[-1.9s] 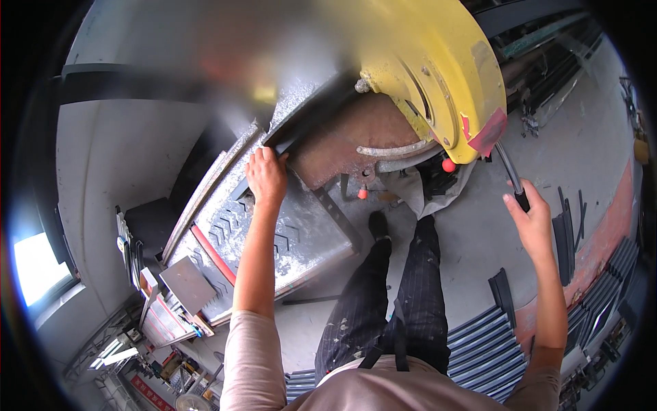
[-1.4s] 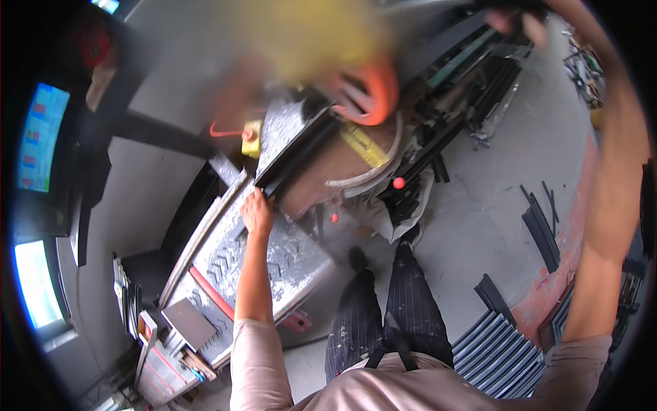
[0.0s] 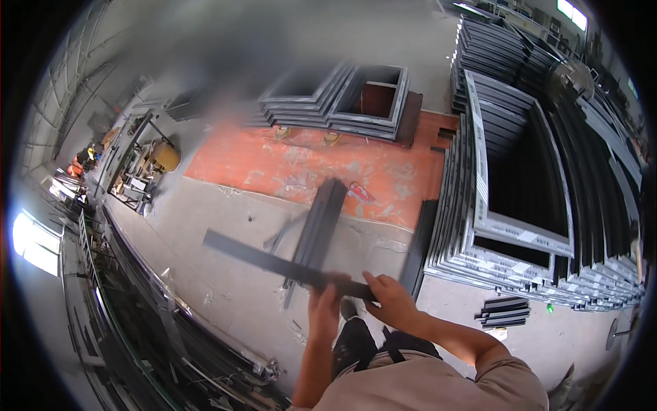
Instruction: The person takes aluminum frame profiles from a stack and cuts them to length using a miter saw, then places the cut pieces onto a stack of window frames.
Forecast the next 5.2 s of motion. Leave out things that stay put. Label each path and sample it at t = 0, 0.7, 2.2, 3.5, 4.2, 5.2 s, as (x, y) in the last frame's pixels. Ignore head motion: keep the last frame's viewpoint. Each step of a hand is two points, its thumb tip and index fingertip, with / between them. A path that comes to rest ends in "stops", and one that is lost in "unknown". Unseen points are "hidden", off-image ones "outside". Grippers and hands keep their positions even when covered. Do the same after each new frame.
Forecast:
short dark gray aluminum profile: (293, 270) (430, 91) (503, 104) (503, 101) (503, 103) (520, 113)
left hand: (332, 289)/(334, 277) (423, 104)/(422, 108) (473, 86)/(472, 90) (469, 93)/(474, 84) (470, 93)/(473, 85) (476, 84)/(469, 86)
right hand: (367, 307)/(366, 277) (426, 127)/(427, 126) (488, 99)/(487, 105) (484, 95)/(479, 100) (476, 93)/(476, 103) (489, 108)/(498, 120)

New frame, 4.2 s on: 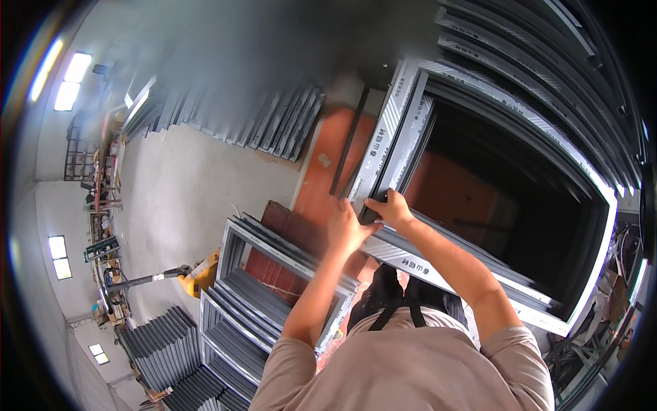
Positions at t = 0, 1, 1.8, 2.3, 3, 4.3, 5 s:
short dark gray aluminum profile: (396, 144) (472, 158) (518, 353) (549, 379) (605, 350) (624, 311) (624, 311)
left hand: (377, 227)/(347, 200) (344, 192)/(338, 200) (523, 375)/(541, 374) (550, 368)/(558, 363) (607, 340)/(610, 338) (627, 304)/(630, 301) (628, 304)/(631, 300)
right hand: (365, 200)/(377, 200) (470, 253)/(479, 229) (480, 386)/(495, 386) (535, 400)/(538, 401) (592, 371)/(594, 373) unknown

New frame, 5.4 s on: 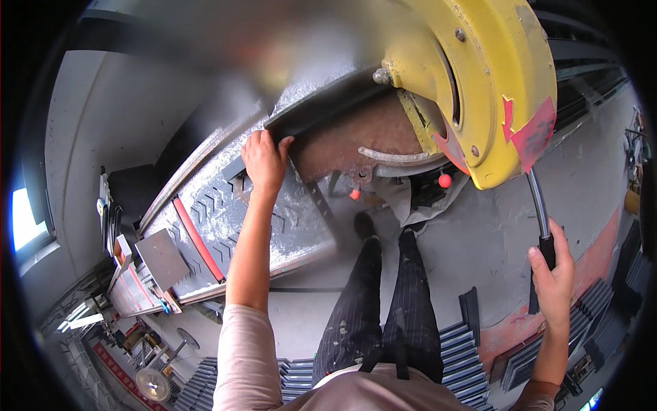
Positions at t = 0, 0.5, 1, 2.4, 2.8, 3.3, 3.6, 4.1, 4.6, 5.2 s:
yellow miter saw head with handle: (483, 90) (487, 94) (483, 95) (449, 19) outside outside hidden hidden hidden hidden
short dark gray aluminum profile: (313, 121) (311, 121) (311, 122) (308, 121) (396, 177) (511, 345) (531, 359) (555, 363) outside outside
left hand: (289, 138)/(269, 139) (288, 138)/(268, 139) (288, 137)/(267, 139) (288, 138)/(267, 136) (364, 223)/(351, 209) (493, 334)/(502, 326) (536, 344)/(542, 347) (560, 355)/(560, 361) (524, 400)/(524, 401) outside

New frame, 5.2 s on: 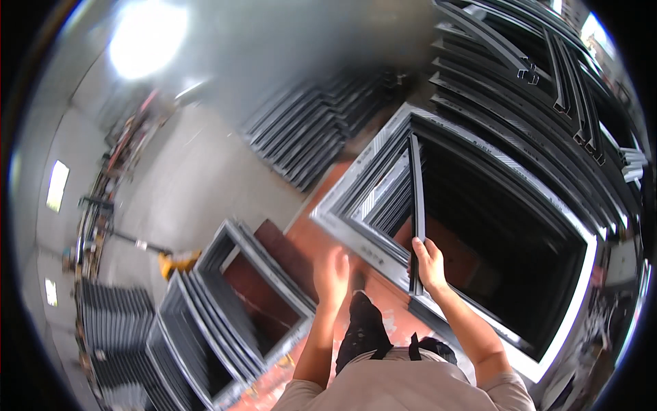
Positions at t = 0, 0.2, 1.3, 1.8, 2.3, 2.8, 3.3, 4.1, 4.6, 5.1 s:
short dark gray aluminum profile: (418, 206) (395, 176) (379, 170) (374, 170) (378, 160) (379, 158) (383, 162) stops
long dark gray aluminum profile: hidden hidden hidden hidden hidden hidden hidden (592, 134) (594, 113) (635, 177)
left hand: (344, 258)/(338, 250) (335, 203)/(330, 194) (344, 196)/(345, 198) (345, 188)/(345, 192) (351, 220)/(340, 189) (352, 221)/(341, 191) (355, 222)/(342, 192) (348, 220)/(338, 188) (366, 223)/(355, 197) (459, 271)/(456, 245)
right hand: (414, 239)/(412, 252) (392, 208)/(390, 217) (362, 200)/(364, 207) (358, 197)/(363, 203) (358, 194)/(364, 200) (392, 143)/(414, 147) (393, 145)/(415, 150) (472, 262)/(474, 266) (598, 142)/(590, 150) (600, 259)/(601, 244)

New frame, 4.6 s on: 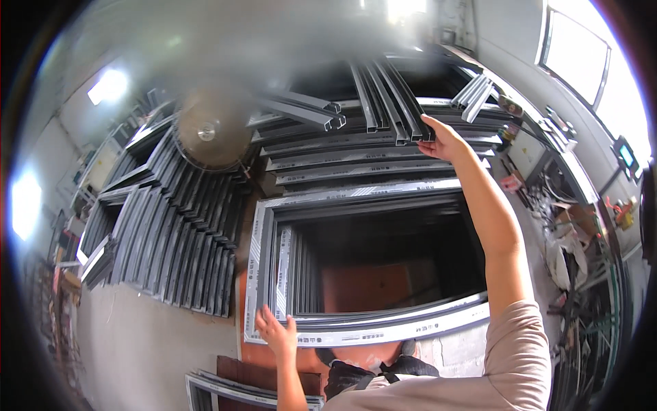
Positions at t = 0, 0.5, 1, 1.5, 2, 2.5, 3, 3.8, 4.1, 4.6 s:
long dark gray aluminum profile: (406, 98) (469, 116) (374, 289) (382, 316) (412, 316) (415, 318) (409, 314) (396, 322) (379, 321) (388, 325)
left hand: (288, 319)/(265, 307) (372, 307)/(354, 295) (432, 298)/(422, 270) (365, 323)/(346, 324) (349, 333)/(337, 327) (349, 326)/(335, 322) (353, 327)/(339, 323) (359, 340)/(351, 324) (344, 338)/(344, 326) (353, 345)/(345, 325)
right hand: (423, 115)/(421, 127) (483, 198)/(477, 185) (495, 286)/(493, 274) (463, 300)/(464, 291) (451, 314)/(455, 304) (447, 307)/(450, 298) (447, 308)/(451, 302) (465, 315)/(465, 312) (467, 313)/(463, 307) (448, 140)/(444, 147)

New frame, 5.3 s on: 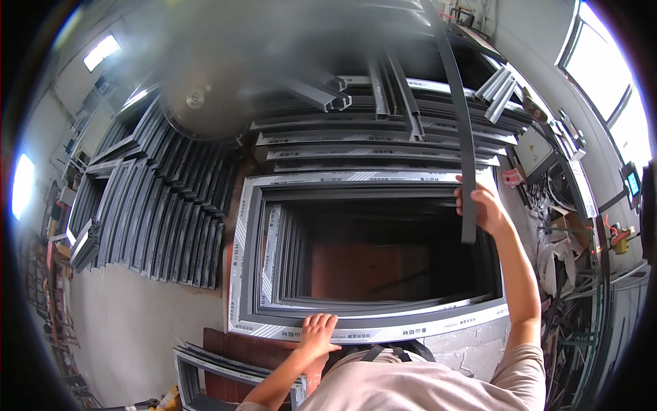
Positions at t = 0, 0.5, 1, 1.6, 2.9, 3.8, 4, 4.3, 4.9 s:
long dark gray aluminum profile: (462, 113) (521, 162) (491, 236) (366, 194) (394, 185) (399, 185) (398, 185) (384, 209) (452, 261)
left hand: (339, 344)/(336, 316) (450, 283)/(442, 257) (398, 251)/(396, 245) (288, 199)/(290, 186) (358, 204)/(347, 170) (413, 197)/(406, 168) (413, 201)/(404, 168) (419, 199)/(404, 168) (405, 195)/(396, 173)
right hand: (474, 183)/(462, 177) (484, 236)/(486, 225) (506, 225)/(500, 222) (452, 201)/(445, 205) (433, 191)/(427, 195) (454, 191)/(448, 194) (453, 190)/(449, 194) (453, 215)/(450, 224) (498, 284)/(492, 284)

